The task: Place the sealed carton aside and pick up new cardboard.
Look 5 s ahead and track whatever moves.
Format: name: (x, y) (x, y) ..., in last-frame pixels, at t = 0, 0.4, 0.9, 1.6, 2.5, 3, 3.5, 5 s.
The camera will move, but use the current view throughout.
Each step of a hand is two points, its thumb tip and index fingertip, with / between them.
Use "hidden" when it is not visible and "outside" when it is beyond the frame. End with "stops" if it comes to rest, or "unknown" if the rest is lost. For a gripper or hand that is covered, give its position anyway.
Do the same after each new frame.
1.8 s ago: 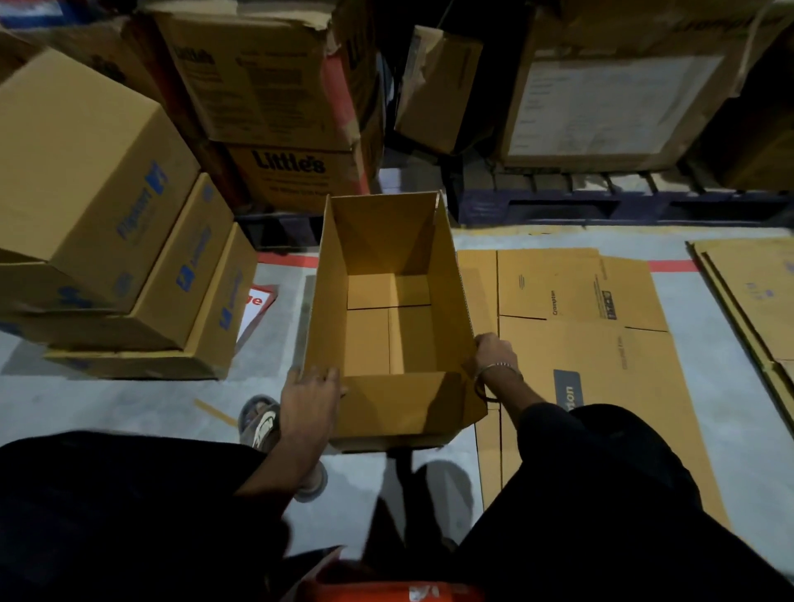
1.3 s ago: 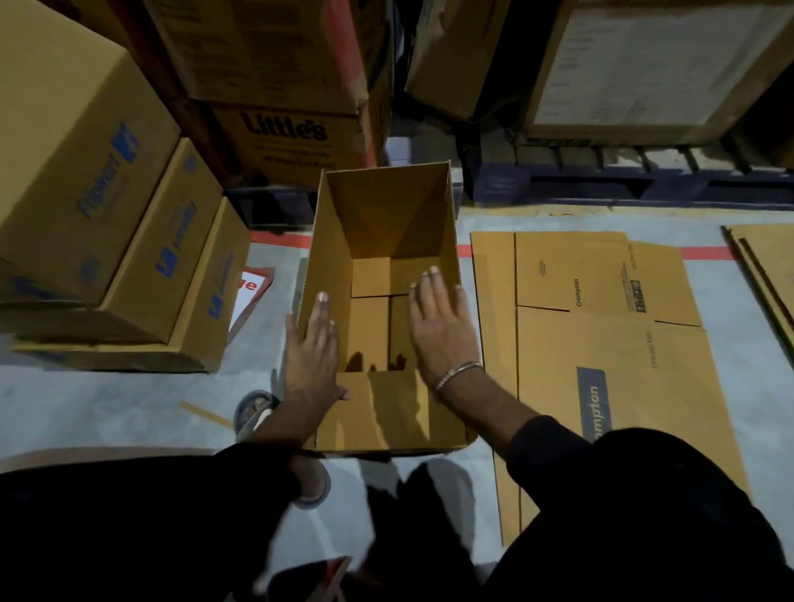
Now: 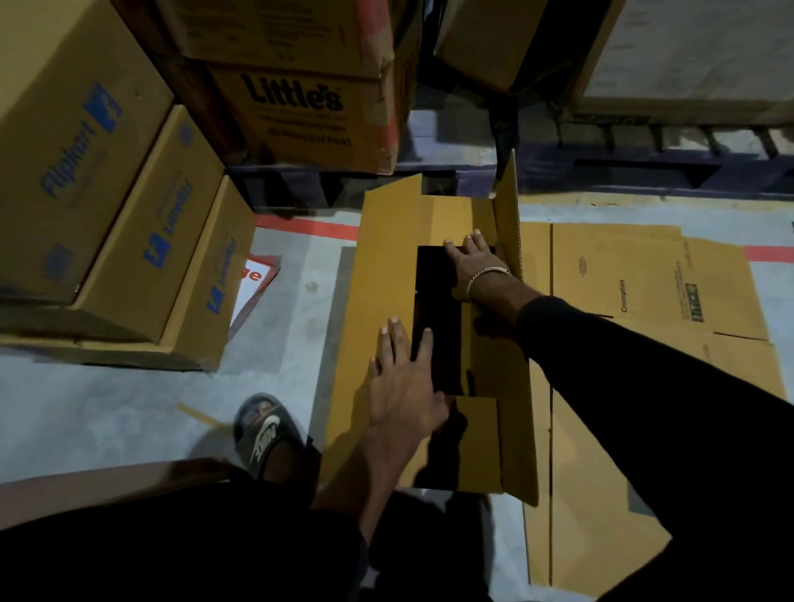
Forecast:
brown Crompton carton: (432, 345) (422, 343) (414, 349) (418, 336) (423, 315) (153, 122) hidden outside
left hand: (441, 389)/(424, 325) (414, 402)/(402, 347) (380, 434)/(342, 382) (386, 427)/(321, 373) (378, 369)/(357, 355) unknown
right hand: (452, 293)/(451, 236) (466, 314)/(497, 257) (436, 391)/(449, 344) (431, 392)/(487, 397) (443, 371)/(497, 367) unknown

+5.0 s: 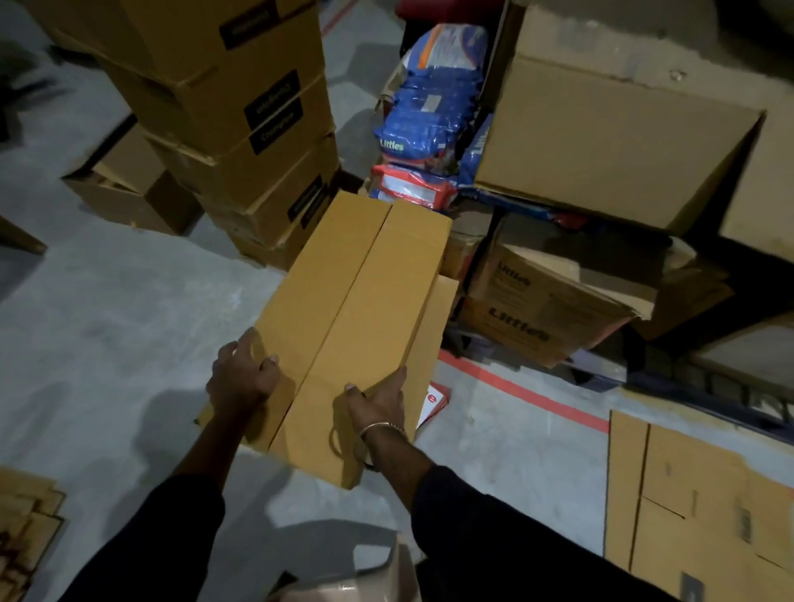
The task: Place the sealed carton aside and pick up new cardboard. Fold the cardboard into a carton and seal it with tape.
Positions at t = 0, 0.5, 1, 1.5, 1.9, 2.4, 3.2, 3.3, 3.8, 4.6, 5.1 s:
brown Crompton carton: (337, 329) (342, 336) (441, 420) stops
folding Crompton cardboard carton: (713, 528) (713, 528) (713, 528) (713, 528) (713, 528) outside outside outside outside outside outside
left hand: (279, 355)/(248, 334) (350, 357)/(353, 333) (603, 515)/(606, 505) (579, 555)/(578, 547) (595, 570)/(593, 557) outside/(612, 601) (704, 584)/(708, 561) outside/(720, 584) outside/(645, 590) (609, 574)/(609, 552) (574, 575)/(572, 548)
right hand: (346, 384)/(403, 368) (439, 375)/(479, 352) (631, 499)/(653, 486) (598, 562)/(608, 563) (623, 578)/(655, 582) (622, 582)/(669, 587) (698, 569)/(695, 571) (701, 587)/(686, 581) outside/(627, 583) (632, 585)/(632, 558) (674, 567)/(679, 563)

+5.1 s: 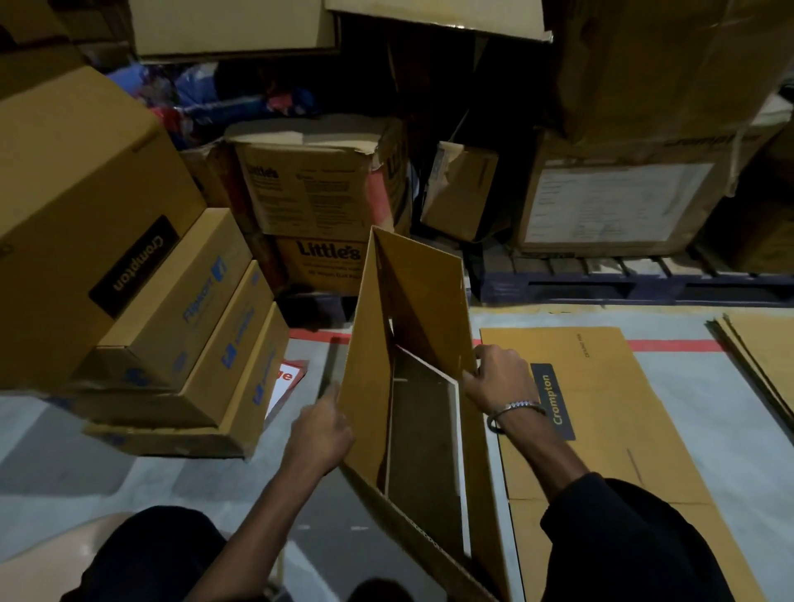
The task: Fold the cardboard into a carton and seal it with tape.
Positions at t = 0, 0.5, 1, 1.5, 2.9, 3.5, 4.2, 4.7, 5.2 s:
folding Crompton cardboard carton: (419, 416) (430, 413) (420, 422) (427, 422) (411, 383) (424, 392) (429, 400) (444, 408) (443, 408)
left hand: (346, 414)/(344, 388) (358, 459)/(345, 420) (347, 457)/(323, 400) (454, 523)/(450, 475) (380, 441)/(354, 389) (383, 445)/(368, 394) (369, 434)/(363, 383) (427, 454)/(424, 396) (429, 447)/(425, 400)
right hand: (465, 366)/(473, 362) (475, 370)/(492, 347) (491, 414)/(496, 384) (506, 421)/(502, 382) (421, 317)/(442, 287) (442, 345)/(460, 316) (423, 296)/(421, 261) (440, 357)/(428, 319) (483, 372)/(506, 354)

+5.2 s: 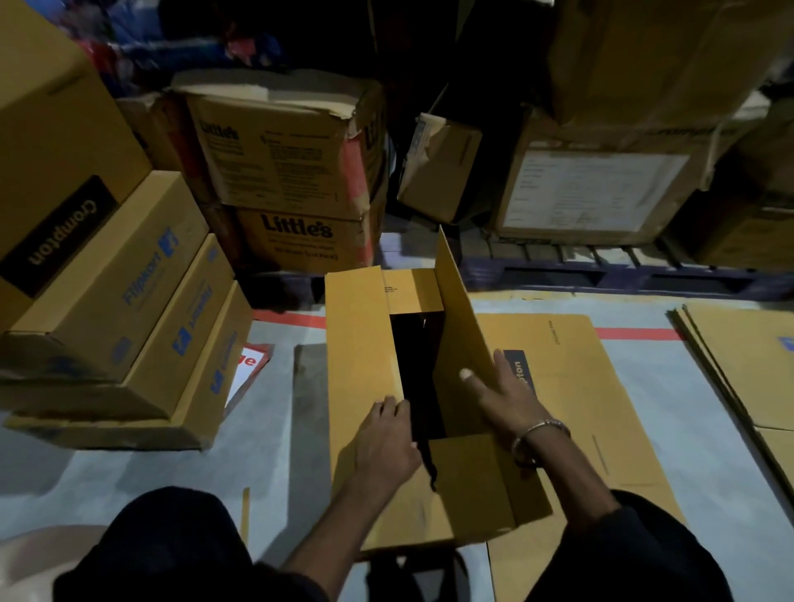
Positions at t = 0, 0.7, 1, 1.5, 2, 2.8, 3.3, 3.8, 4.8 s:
folding Crompton cardboard carton: (422, 403) (408, 414) (403, 412) stops
roll of packing tape: hidden hidden hidden hidden hidden outside outside outside (84, 531)
yellow-handled knife: outside outside outside outside outside outside outside outside (310, 398)
left hand: (406, 444)/(402, 394) (393, 444)/(317, 434) (391, 448)/(323, 443) (379, 459)/(316, 444) (370, 440)/(317, 419) outside outside outside (196, 404)/(193, 422)
right hand: (467, 366)/(489, 347) (429, 416)/(479, 420) (419, 426)/(480, 440) (415, 432)/(480, 447) (416, 419)/(467, 417) outside outside (17, 588)/(33, 589) (318, 410)/(311, 398)

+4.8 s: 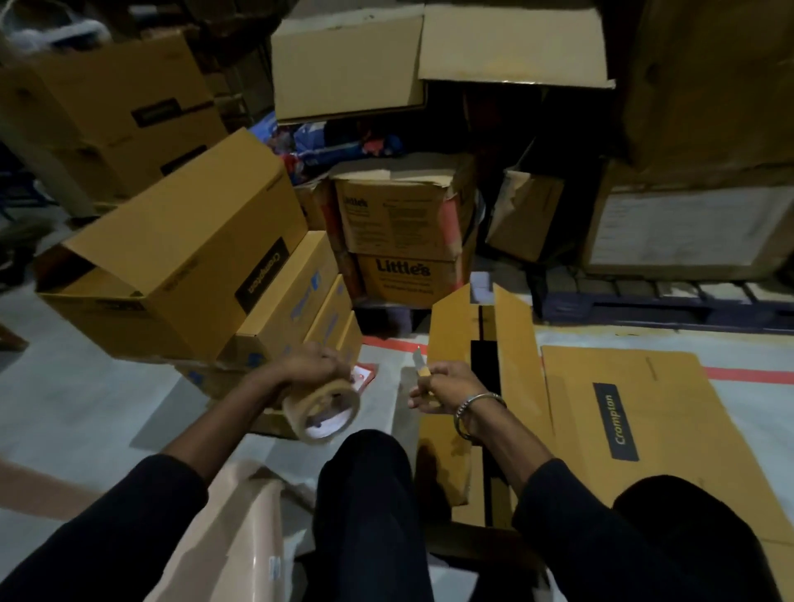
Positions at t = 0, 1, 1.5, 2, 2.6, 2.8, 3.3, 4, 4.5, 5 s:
folding Crompton cardboard carton: (486, 416) (483, 410) (485, 387) (486, 391) (486, 389) (486, 391) (485, 391) (483, 384) (484, 384) (483, 375)
roll of packing tape: (323, 410) (475, 401) (482, 397) (482, 398) (478, 398) (478, 402) (487, 397) (483, 394) (484, 394) (489, 362)
yellow-handled knife: (423, 372) (521, 385) (508, 357) (511, 356) (513, 355) (505, 356) (521, 350) (513, 329) (509, 321) (513, 308)
left hand: (357, 370)/(354, 382) (479, 378)/(481, 371) (483, 373)/(486, 367) (484, 376)/(485, 367) (482, 370)/(479, 368) (479, 371)/(478, 371) (495, 375)/(483, 377) (486, 364)/(486, 367) (488, 360)/(487, 368) (499, 357)/(487, 355)
right hand: (426, 387)/(421, 380) (505, 404)/(517, 402) (486, 368)/(497, 383) (501, 383)/(487, 381) (490, 375)/(485, 375) (495, 369)/(489, 362) (500, 374)/(486, 371) (485, 346)/(489, 336) (488, 343)/(490, 325) (485, 323)/(495, 310)

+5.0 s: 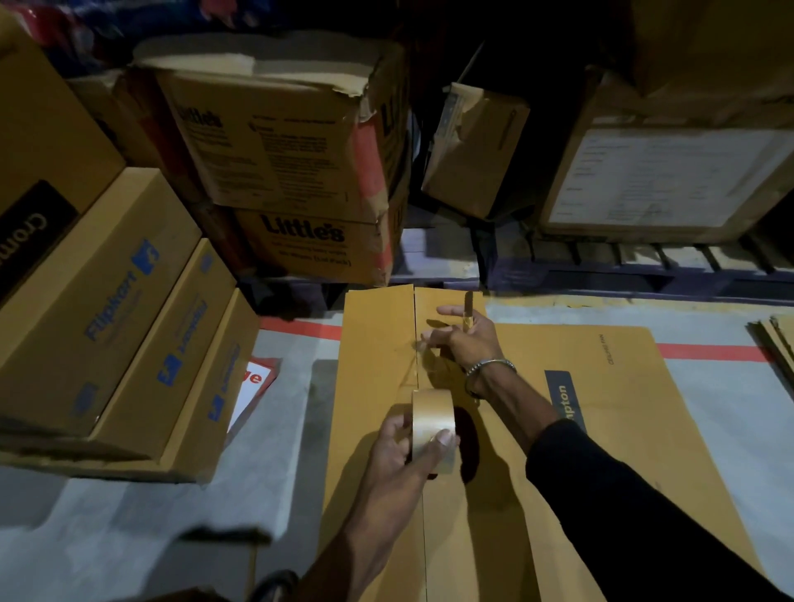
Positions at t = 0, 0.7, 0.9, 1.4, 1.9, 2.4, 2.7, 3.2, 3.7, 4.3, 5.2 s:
folding Crompton cardboard carton: (422, 441) (420, 415) (420, 421) (407, 426) (419, 437) (422, 443) (423, 458) (424, 473) (422, 487) (423, 491) (423, 484)
roll of packing tape: (433, 431) (430, 427) (429, 424) (427, 425) (432, 423) (430, 423) (428, 426) (425, 479) (430, 583) outside outside
yellow-handled knife: (468, 317) (443, 239) (440, 244) (435, 254) (428, 266) (423, 322) (425, 357) (427, 365) (438, 416) (438, 484) (437, 476)
left hand: (450, 429)/(429, 410) (443, 445)/(447, 433) (441, 446)/(441, 430) (435, 449)/(441, 435) (442, 440)/(448, 432) (444, 437)/(443, 422) (443, 435)/(438, 425) (443, 472)/(427, 468) (463, 581)/(423, 541) outside outside
right hand: (423, 335)/(437, 312) (412, 262)/(423, 250) (417, 270)/(421, 259) (423, 285)/(427, 288) (405, 272)/(436, 283) (403, 345)/(433, 328) (405, 373)/(434, 349) (407, 387)/(441, 370) (409, 446)/(456, 428) (413, 513)/(448, 468) (412, 503)/(451, 465)

